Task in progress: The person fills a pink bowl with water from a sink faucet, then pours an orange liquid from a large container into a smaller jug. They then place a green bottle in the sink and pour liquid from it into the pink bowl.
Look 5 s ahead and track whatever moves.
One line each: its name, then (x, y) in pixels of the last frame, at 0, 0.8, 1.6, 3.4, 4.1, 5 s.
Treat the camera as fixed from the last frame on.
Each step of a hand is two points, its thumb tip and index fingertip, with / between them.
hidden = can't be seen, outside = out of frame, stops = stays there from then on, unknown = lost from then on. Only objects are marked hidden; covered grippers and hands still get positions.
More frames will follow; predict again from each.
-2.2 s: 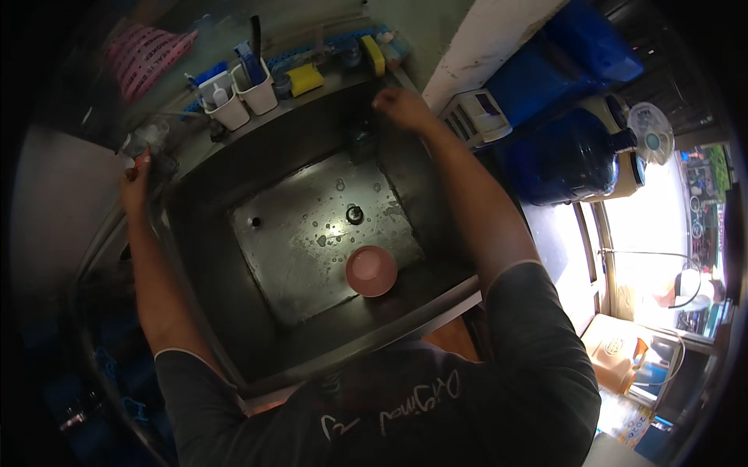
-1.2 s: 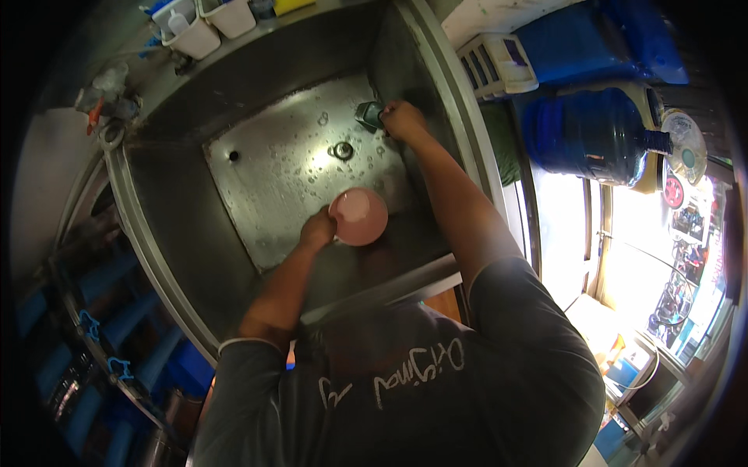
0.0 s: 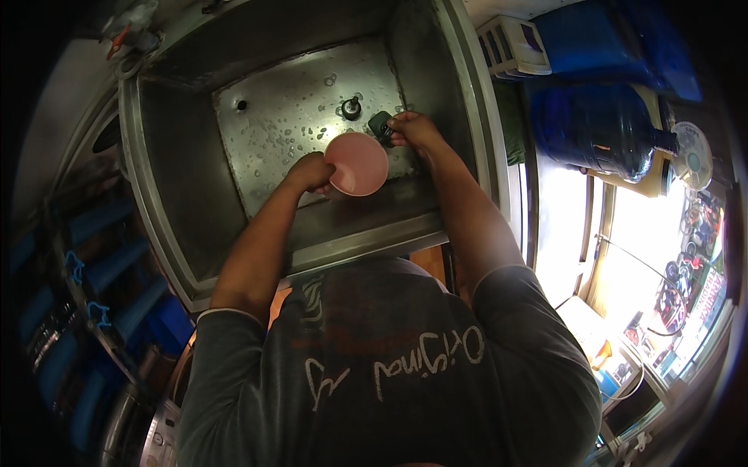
pink plastic bowl with handle: (356, 165) (368, 157) (379, 158) (381, 166) (380, 162) (351, 166)
dark green soap pump bottle: (381, 125) (384, 122) (383, 119) (384, 126) (384, 122) (380, 104)
left hand: (328, 170)/(329, 180) (339, 165)/(340, 175) (351, 163)/(351, 178) (351, 172)/(353, 184) (350, 166)/(352, 176) (322, 171)/(330, 159)
right hand: (387, 121)/(389, 123) (389, 121)/(392, 121) (386, 121)/(396, 123) (386, 130)/(401, 134) (388, 125)/(404, 127) (394, 91)/(398, 87)

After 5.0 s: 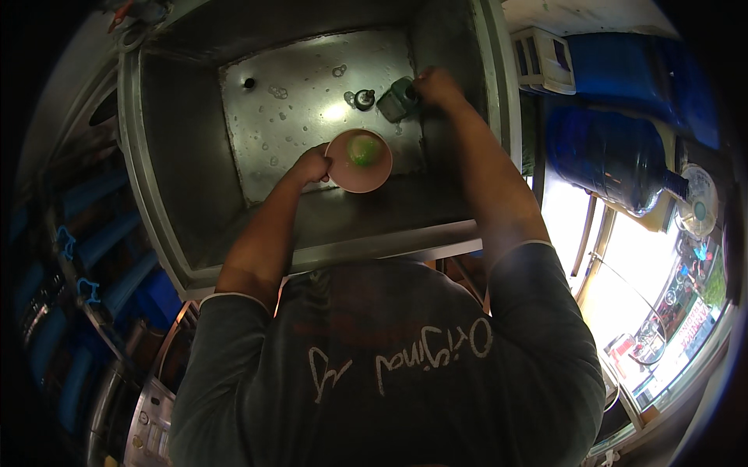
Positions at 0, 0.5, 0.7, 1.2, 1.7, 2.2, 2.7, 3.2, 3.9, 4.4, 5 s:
pink plastic bowl with handle: (359, 161) (372, 139) (371, 148) (374, 151) (374, 148) (350, 157) (320, 110) (286, 14) (269, 6) outside outside
dark green soap pump bottle: (397, 100) (403, 97) (400, 113) (397, 115) (398, 114) (401, 78) (406, 42) stops
red valve handle: (120, 15) (120, 15) (120, 15) (120, 15) (120, 15) (120, 15) (120, 15) (128, 7) (136, 9) (133, 12) (138, 8)
left hand: (328, 162)/(338, 150) (341, 142)/(345, 149) (338, 146)/(341, 153) (342, 152)/(345, 160) (342, 150)/(346, 151) (319, 158)/(327, 147) (281, 113)/(289, 104) (141, 1)/(128, 16) outside unknown
right hand: (413, 88)/(417, 84) (410, 93)/(411, 98) (404, 114)/(408, 116) (399, 122)/(409, 116) (395, 125)/(408, 115) (405, 66)/(410, 63) (341, 93)/(352, 81) outside/(347, 27) (328, 8)/(324, 28) outside outside

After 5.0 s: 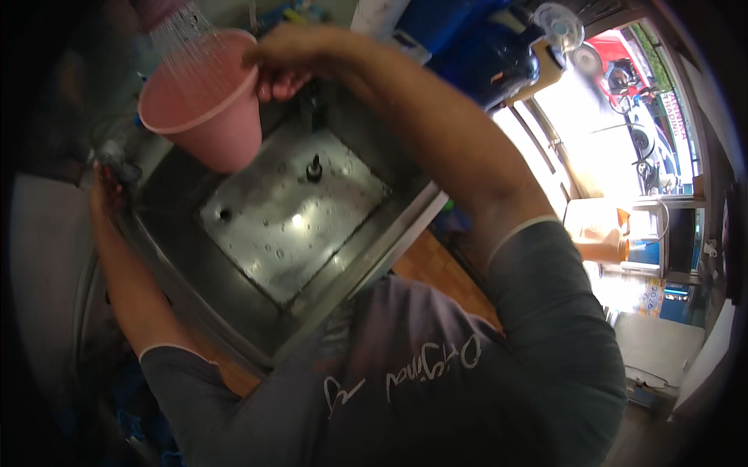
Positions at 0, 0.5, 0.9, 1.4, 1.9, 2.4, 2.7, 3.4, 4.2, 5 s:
pink plastic bowl with handle: (203, 96) (213, 102) (217, 108) (241, 135) (259, 139) (247, 134) (222, 93) (216, 88) (220, 94) (222, 95)
right hand: (243, 68)/(251, 89) (248, 67)/(257, 85) (257, 77)/(265, 93) (279, 124)/(279, 134) (291, 132)/(290, 138) (283, 121)/(284, 131) (268, 65)/(271, 82) (259, 60)/(261, 75) (261, 67)/(264, 79) (264, 70)/(265, 81)

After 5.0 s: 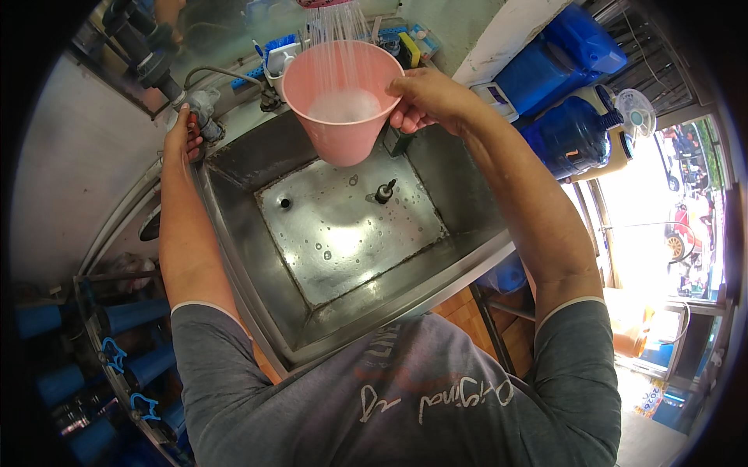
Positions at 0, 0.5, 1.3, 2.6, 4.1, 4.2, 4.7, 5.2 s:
pink plastic bowl with handle: (344, 97) (344, 100) (347, 112) (344, 105) (342, 102) (343, 101) (343, 103) (398, 180)
left hand: (189, 103)/(193, 125) (188, 103)/(194, 124) (188, 104)/(193, 124) (188, 103)/(193, 125) (185, 104)/(192, 127) (185, 104)/(192, 126) (196, 106)/(188, 127) (204, 112)/(175, 130)
right hand: (390, 90)/(386, 100) (390, 92)/(386, 104) (390, 108)/(386, 116) (390, 101)/(385, 113) (385, 97)/(378, 105) (385, 98)/(378, 106) (379, 100)/(372, 106) (427, 171)/(412, 167)

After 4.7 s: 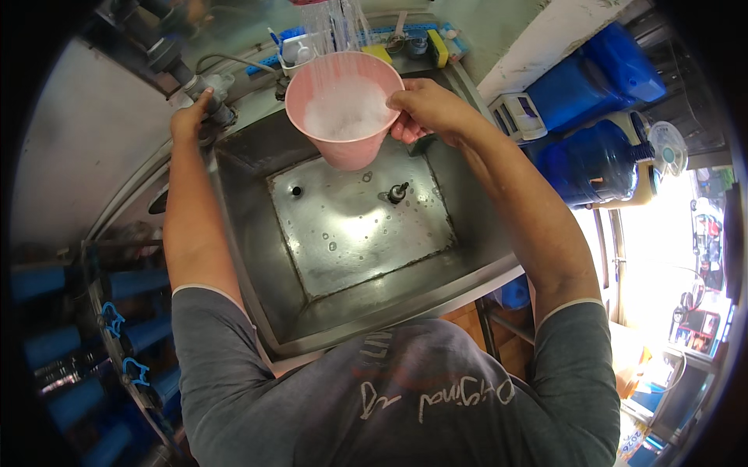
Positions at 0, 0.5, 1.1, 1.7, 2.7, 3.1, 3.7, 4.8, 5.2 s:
pink plastic bowl with handle: (345, 106) (406, 187) (446, 228) (445, 227) (445, 227) (445, 227) (445, 227) hidden hidden
red valve handle: (199, 102) (200, 106) (186, 114) (183, 113) (185, 114) (182, 113) hidden hidden hidden
yellow sponge: (376, 55) (376, 55) (376, 55) (376, 55) (372, 58) (436, 194) (457, 236) hidden hidden
left hand: (211, 89)/(203, 108) (217, 96)/(189, 112) (204, 105)/(174, 123) (204, 103)/(178, 121) (208, 102)/(181, 121) (191, 109)/(171, 122) (204, 96)/(187, 97) (605, 356)/(620, 338) (609, 396)/(635, 375)
right hand: (391, 104)/(384, 108) (439, 181)/(425, 174) (447, 198)/(444, 197) (441, 62)/(441, 62) (377, 66)/(379, 61) (441, 194)/(440, 193) (505, 350)/(507, 348) (558, 403)/(556, 402) (607, 354)/(605, 352)

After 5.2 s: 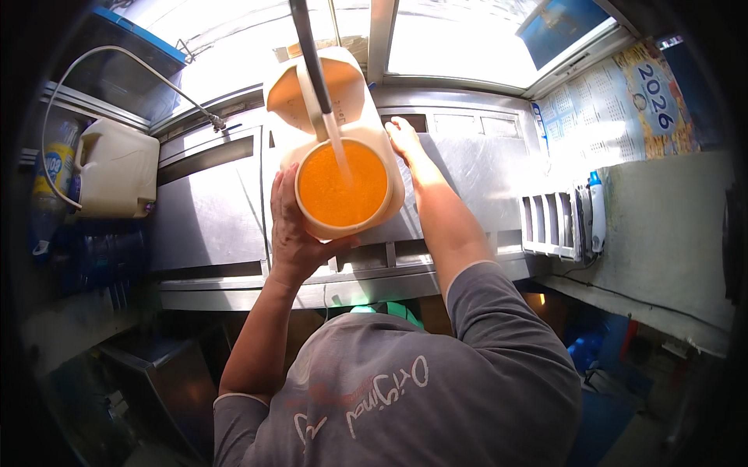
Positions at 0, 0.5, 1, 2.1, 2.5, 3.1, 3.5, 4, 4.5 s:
large cream-orange water jug: (333, 138) (332, 155) (327, 134) (327, 132) (327, 129) (338, 142) (244, 163) (183, 174) (188, 174)
left hand: (361, 252)/(298, 170) (360, 241)/(300, 175) (359, 243)/(298, 174) (360, 238)/(299, 175) (360, 239)/(300, 176) (339, 248)/(277, 178) (239, 267)/(171, 212) (165, 255)/(121, 217) (157, 256)/(121, 225)
right hand: (386, 126)/(394, 120) (354, 92)/(366, 79) (363, 98)/(363, 92) (375, 106)/(366, 83) (381, 123)/(385, 95) (369, 128)/(380, 121) (280, 142)/(285, 142) (237, 128)/(246, 129) (244, 106)/(253, 112)

